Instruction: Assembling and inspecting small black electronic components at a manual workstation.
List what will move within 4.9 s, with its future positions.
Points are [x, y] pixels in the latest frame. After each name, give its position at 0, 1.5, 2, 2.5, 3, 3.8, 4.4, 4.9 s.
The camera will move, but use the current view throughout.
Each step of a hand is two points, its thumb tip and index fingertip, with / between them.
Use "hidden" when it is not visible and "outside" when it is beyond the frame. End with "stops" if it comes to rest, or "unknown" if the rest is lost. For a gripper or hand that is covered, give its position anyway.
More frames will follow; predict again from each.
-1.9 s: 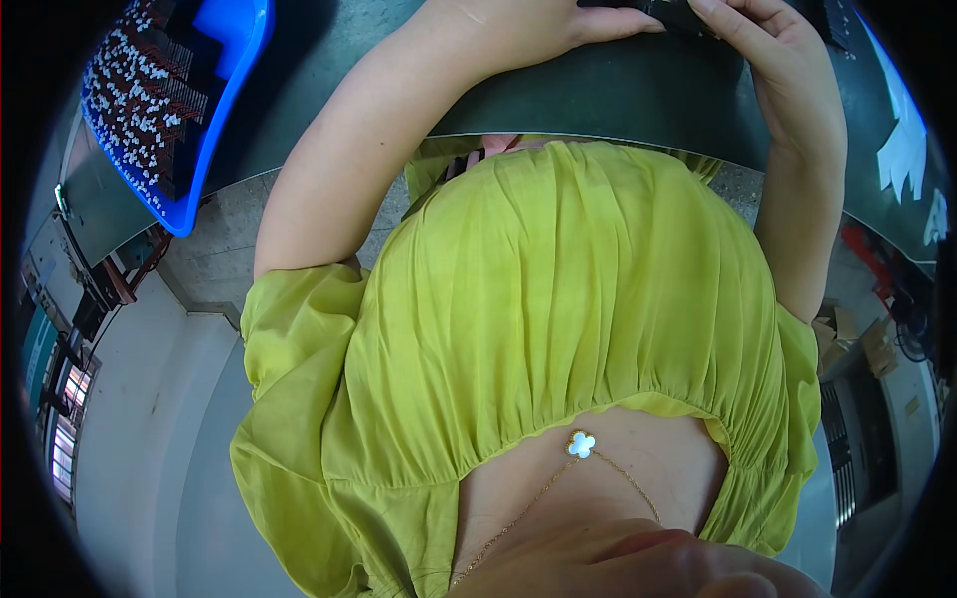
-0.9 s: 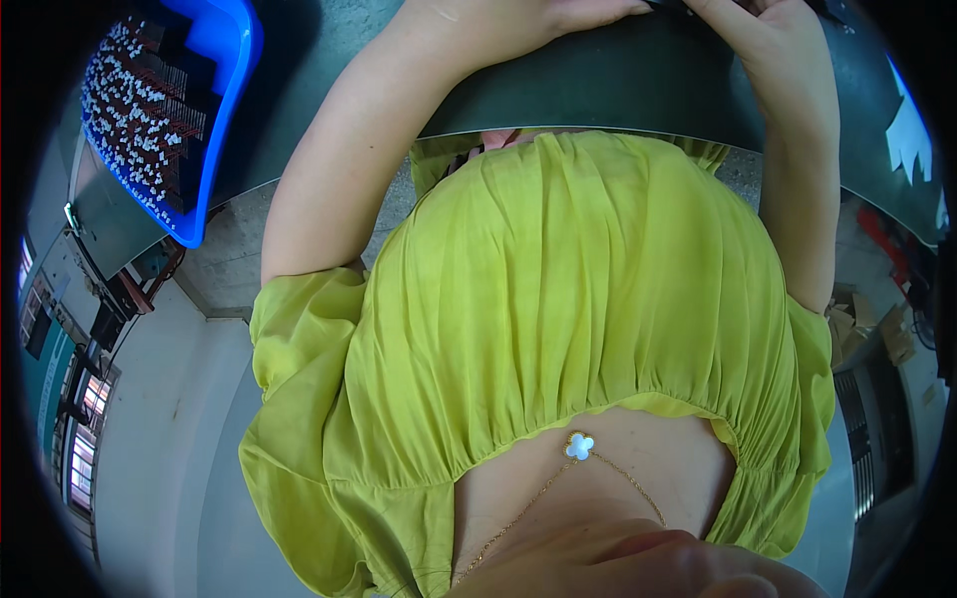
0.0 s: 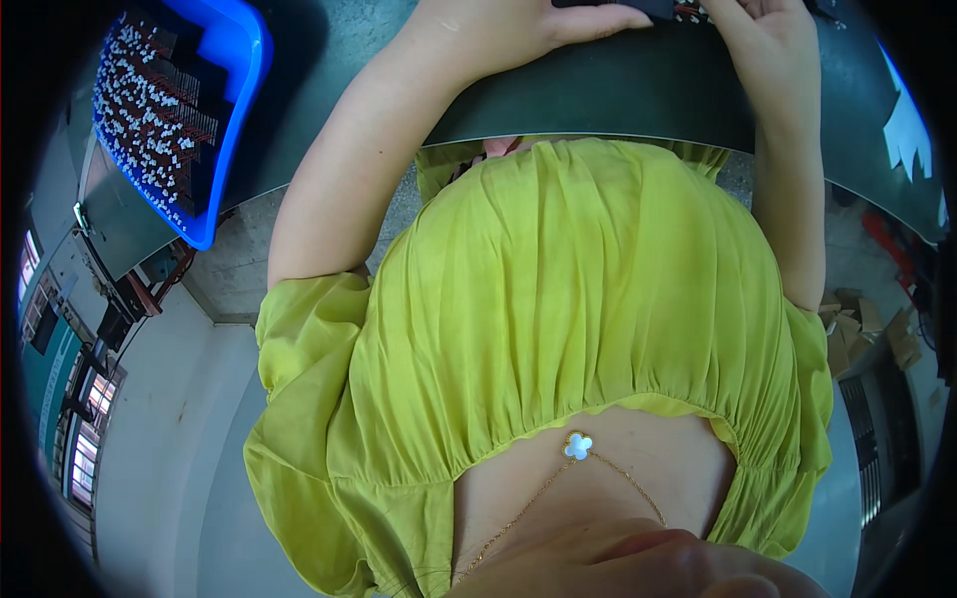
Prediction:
flat black wired component: [658, 6] outside outside outside outside outside outside outside
stack of black wired components: [665, 16] [657, 11] [655, 9] outside stops
right hand: outside outside outside [682, 26]/outside [664, 25]/outside [680, 26]/outside [678, 25]/outside [709, 2]/outside

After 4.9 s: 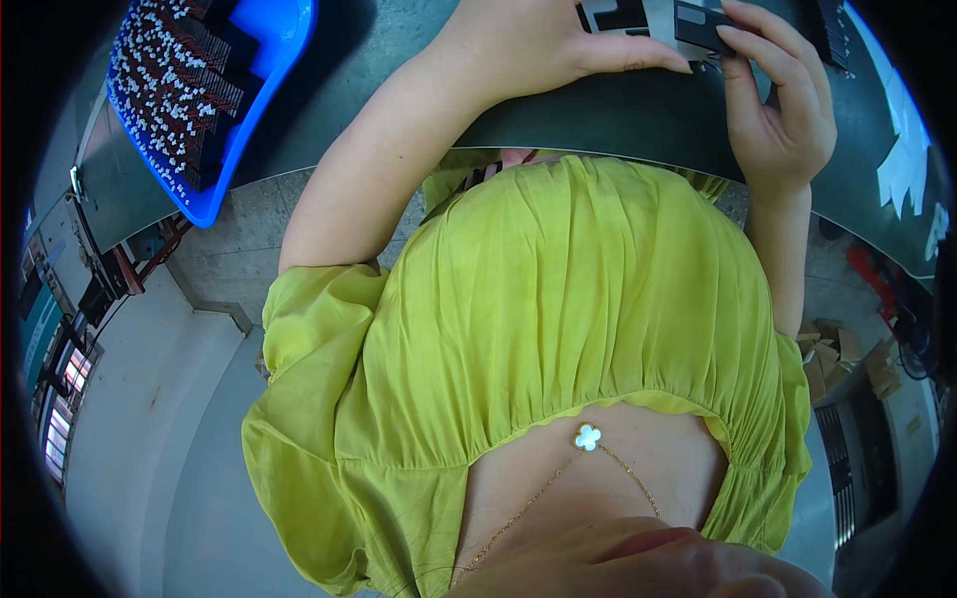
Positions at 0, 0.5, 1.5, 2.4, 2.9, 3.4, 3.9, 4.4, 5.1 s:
flat black wired component: [704, 27] [731, 31] [685, 30] [685, 26] [682, 31] [708, 28] [703, 53] [699, 71] [697, 65]
right hand: [733, 46]/[727, 36] [748, 57]/[754, 49] [691, 54]/[695, 41] [700, 42]/[701, 37] [696, 55]/[689, 24] [751, 48]/[743, 28] [719, 51]/[722, 42] [713, 63]/[711, 56] [707, 69]/[705, 61]

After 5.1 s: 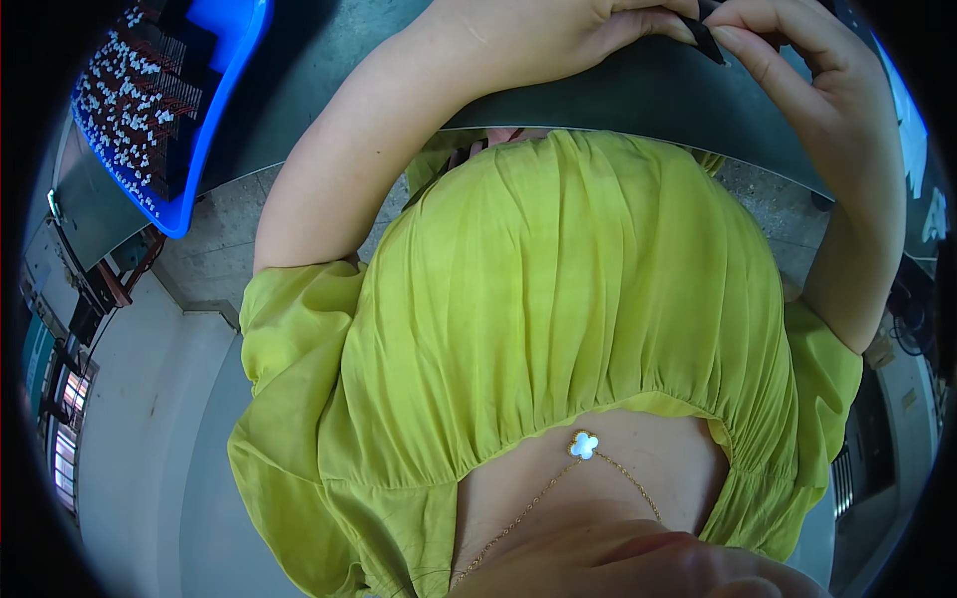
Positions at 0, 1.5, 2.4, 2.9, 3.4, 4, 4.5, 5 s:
flat black wired component: [704, 37] outside outside outside outside outside hidden hidden
left hand: [669, 26]/[682, 2] [664, 1]/outside [650, 3]/outside outside outside outside outside outside
right hand: [716, 43]/[714, 34] outside outside outside outside outside unknown

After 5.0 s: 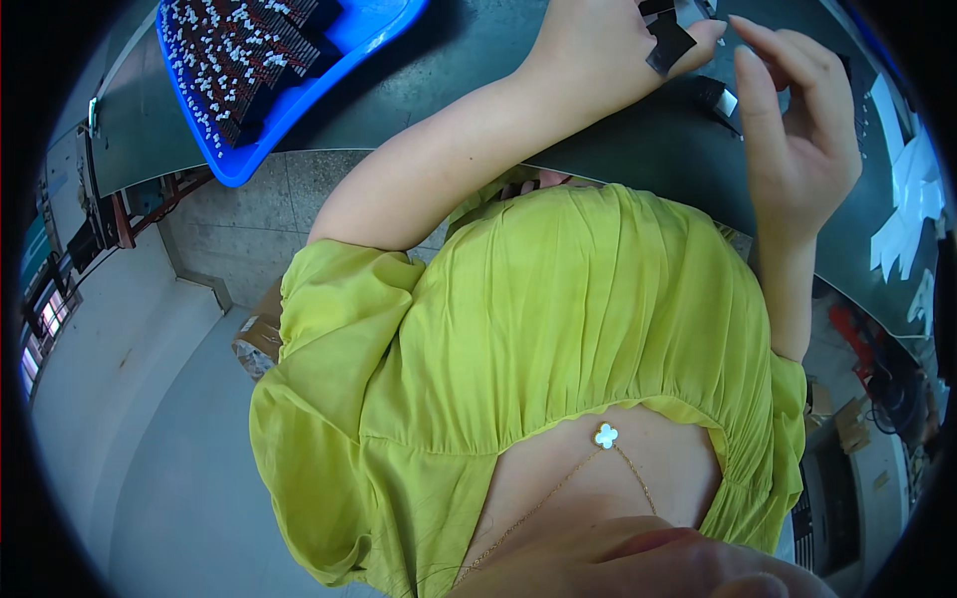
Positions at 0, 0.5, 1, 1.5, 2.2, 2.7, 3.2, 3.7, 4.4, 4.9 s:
flat black wired component: hidden hidden hidden hidden [770, 36] [813, 104] [726, 105] [724, 88] stops
black L-shaped sticker: [668, 42] [762, 51] [654, 83] [606, 58] [576, 73] [569, 87] [615, 117] [581, 79] [569, 87] [567, 85]
left hand: [699, 28]/outside [700, 29]/outside [698, 12]/outside [689, 9]/outside [708, 44]/outside [691, 95]/outside [677, 104]/[707, 68] [686, 51]/[720, 5] [692, 49]/[724, 2] [678, 31]/outside
right hand: [742, 60]/[740, 28] [797, 77]/[781, 50] [676, 76]/[689, 74] [635, 40]/[658, 22] [811, 104]/[781, 60] [828, 124]/[814, 106] [733, 123]/[762, 99] [763, 123]/[784, 92] [741, 70]/[761, 52] [743, 60]/[762, 62]

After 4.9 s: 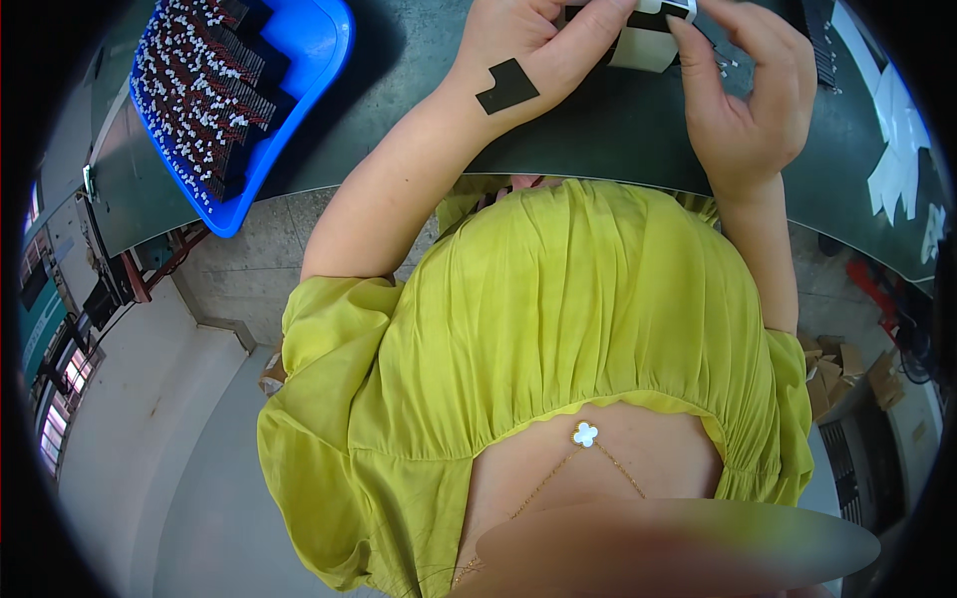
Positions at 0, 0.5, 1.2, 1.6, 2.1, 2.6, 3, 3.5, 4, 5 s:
flat black wired component: [671, 52] [671, 52] [691, 57] [693, 63] [686, 63] [683, 66] [685, 71] [680, 71] [740, 66] [826, 73]
stack of black wired components: [675, 67] [675, 67] [692, 69] [698, 79] [690, 78] [687, 79] [690, 82] [685, 83] [686, 76] [684, 73]
black L-shaped sticker: [508, 87] [431, 38] [580, 100] [584, 100] [580, 103] [576, 102] [576, 102] [573, 104] [572, 106] [539, 85]
black L-shaped sticker: hidden hidden [736, 59] [712, 57] [695, 62] [690, 64] hidden hidden hidden hidden
left hand: [606, 4]/outside outside [652, 87]/[653, 19] [662, 81]/[669, 32] [655, 80]/[658, 33] [653, 79]/[657, 29] [652, 80]/[657, 30] [654, 80]/[659, 28] [664, 87]/[671, 39] [609, 7]/outside
right hand: [677, 15]/[691, 11] [709, 45]/[792, 2] [752, 86]/[760, 62] [717, 61]/[722, 63] [698, 55]/[700, 58] [692, 53]/[697, 58] [692, 52]/[696, 57] [689, 58]/[694, 59] [714, 42]/[740, 19] [818, 81]/[825, 69]

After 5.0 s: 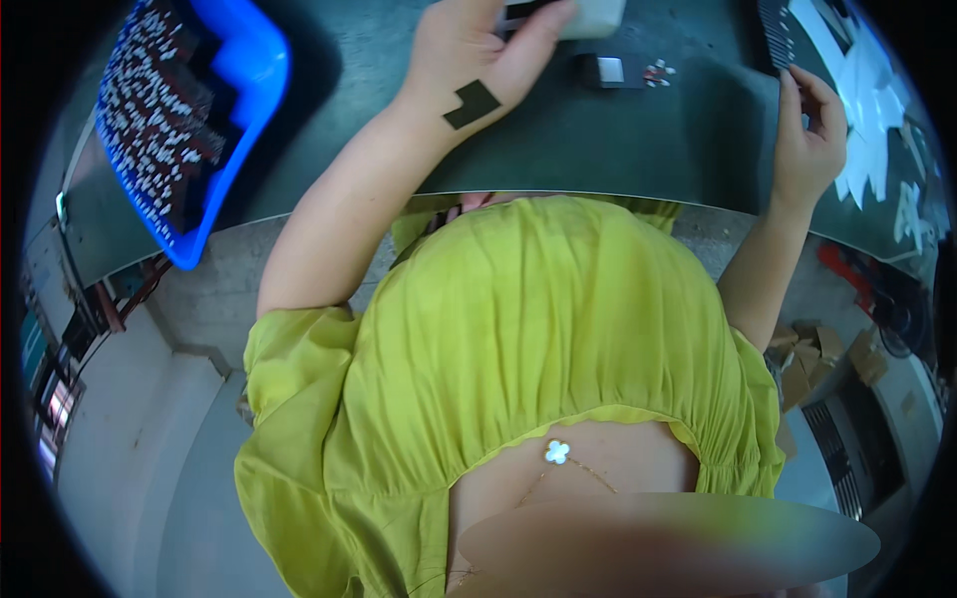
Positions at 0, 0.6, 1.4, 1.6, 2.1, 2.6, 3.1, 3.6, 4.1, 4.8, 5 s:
flat black wired component: [621, 70] hidden hidden hidden [625, 69] [623, 69] [628, 68] [628, 74] [619, 78] [705, 58] [779, 77]
stack of black wired components: [622, 81] [622, 81] [624, 81] [624, 81] [625, 81] [621, 84] [627, 83] [628, 88] [618, 89] [604, 75] [613, 79]
black L-shaped sticker: [473, 103] [442, 94] [452, 90] [451, 88] [472, 111] [508, 120] [516, 119] [512, 119] [505, 120] [491, 127] [486, 124]
white backing strip of black stickers: [576, 15] [563, 19] [573, 31] [570, 38] hidden hidden hidden hidden hidden hidden hidden
left hand: [543, 16]/outside [554, 12]/outside outside outside [514, 12]/outside [580, 87]/[592, 41] [580, 80]/[595, 37] [580, 79]/[596, 33] [578, 81]/[593, 35] [568, 90]/[583, 41] [578, 70]/[590, 20]
right hand: [771, 69]/[779, 56] [614, 20]/[630, 4] [606, 11]/[616, 6] [605, 16]/[610, 9] [623, 104]/outside [649, 78]/[654, 61] [639, 61]/[644, 67] [639, 61]/[642, 64] [631, 64]/[643, 52] [712, 73]/[724, 63] [786, 90]/[792, 79]

